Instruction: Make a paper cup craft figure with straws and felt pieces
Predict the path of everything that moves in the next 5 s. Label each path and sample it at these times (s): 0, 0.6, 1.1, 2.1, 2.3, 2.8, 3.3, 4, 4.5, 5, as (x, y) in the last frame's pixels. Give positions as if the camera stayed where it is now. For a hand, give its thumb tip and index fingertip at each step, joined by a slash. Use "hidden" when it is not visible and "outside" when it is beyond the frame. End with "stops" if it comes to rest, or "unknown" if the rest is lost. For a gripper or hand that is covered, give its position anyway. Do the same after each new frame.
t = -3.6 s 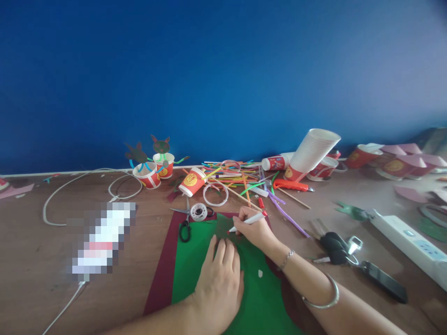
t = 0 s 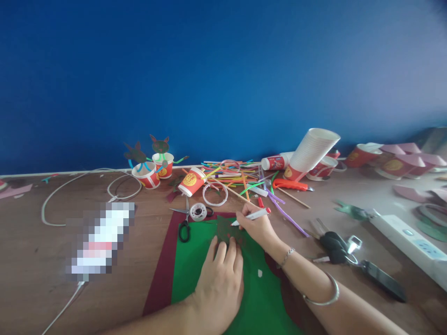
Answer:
right hand: (238, 214)/(245, 222) (237, 215)/(246, 221) (237, 216)/(244, 222) (236, 214)/(244, 222) (235, 215)/(243, 222) (235, 216)/(243, 222) (236, 211)/(245, 220) (231, 219)/(239, 225) stops

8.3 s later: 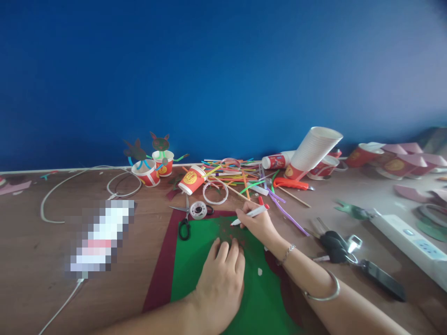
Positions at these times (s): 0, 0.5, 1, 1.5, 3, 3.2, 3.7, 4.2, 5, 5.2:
right hand: (237, 211)/(246, 219) (239, 206)/(247, 216) (238, 209)/(247, 218) (239, 210)/(248, 217) (234, 213)/(243, 221) (234, 215)/(242, 222) (233, 214)/(242, 221) (233, 212)/(243, 219) (229, 218)/(238, 224) (229, 213)/(238, 219)

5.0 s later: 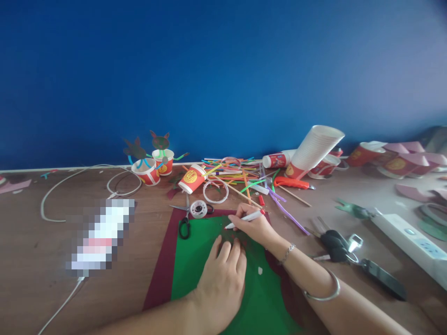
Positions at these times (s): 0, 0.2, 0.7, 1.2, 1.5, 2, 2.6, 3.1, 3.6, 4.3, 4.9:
white marker with red end: (244, 220) (245, 217) (256, 209) (257, 209) (256, 211) (255, 211) (265, 210) (258, 211) (255, 212) stops
left hand: (244, 272)/(244, 248) (244, 272)/(244, 248) (244, 272)/(249, 254) (257, 285)/(253, 257) (258, 286)/(251, 256) (257, 287)/(251, 255) (256, 285)/(248, 252) (256, 286)/(248, 253) (256, 286)/(249, 254) (256, 285)/(251, 252) (254, 277)/(247, 243)
right hand: (229, 217)/(238, 223) (229, 212)/(238, 218) (240, 199)/(240, 207) (242, 199)/(245, 212) (241, 202)/(249, 215) (241, 200)/(246, 213) (250, 195)/(244, 196) (242, 202)/(241, 200) (239, 208)/(239, 202) (240, 208)/(239, 202) (239, 209)/(238, 206)

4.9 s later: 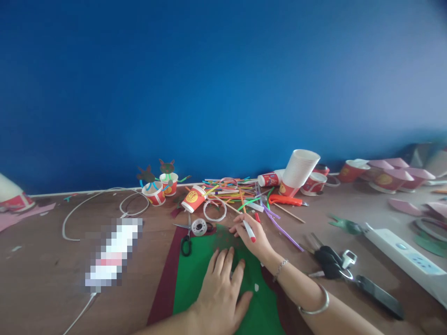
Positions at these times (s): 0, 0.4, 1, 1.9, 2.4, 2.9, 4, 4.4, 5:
white marker with red end: (249, 230) (249, 230) (251, 227) (252, 227) (268, 224) (250, 240) (249, 230) stops
maroon paper scrap: (175, 211) (175, 211) (180, 208) (214, 220) (181, 230) (184, 219) (170, 220) stops
left hand: (252, 295)/(245, 261) (249, 290)/(248, 263) (176, 212)/(175, 205) (186, 231)/(191, 231) (170, 220)/(173, 216) (186, 227)/(189, 225) (263, 303)/(250, 260) (263, 302)/(253, 261) (250, 280)/(253, 265)
right hand: (237, 226)/(235, 223) (236, 226)/(236, 224) (238, 224)/(237, 223) (239, 225)/(238, 224) (254, 214)/(255, 215) (237, 233)/(234, 233) (237, 229)/(236, 222) stops

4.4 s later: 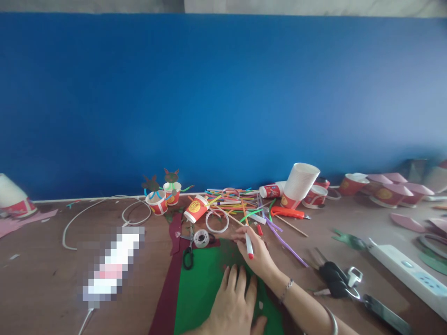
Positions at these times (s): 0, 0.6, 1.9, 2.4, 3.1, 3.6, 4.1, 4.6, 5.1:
white marker with red end: (249, 245) (249, 242) (263, 233) (267, 234) (258, 235) stops
dark green dotted paper cutout: (231, 253) (235, 250) (216, 226) (215, 223) stops
left hand: (267, 323)/(255, 277) (253, 297)/(256, 281) (208, 231)/(205, 231) (207, 230)/(201, 227) (211, 243)/(210, 227) (233, 271)/(236, 251) (242, 276)/(231, 244) (244, 279)/(229, 240) (245, 278)/(228, 240)
right hand: (238, 242)/(236, 235) (239, 243)/(238, 233) (253, 223)/(247, 233) (256, 222)/(251, 235) (247, 226)/(255, 238) stops

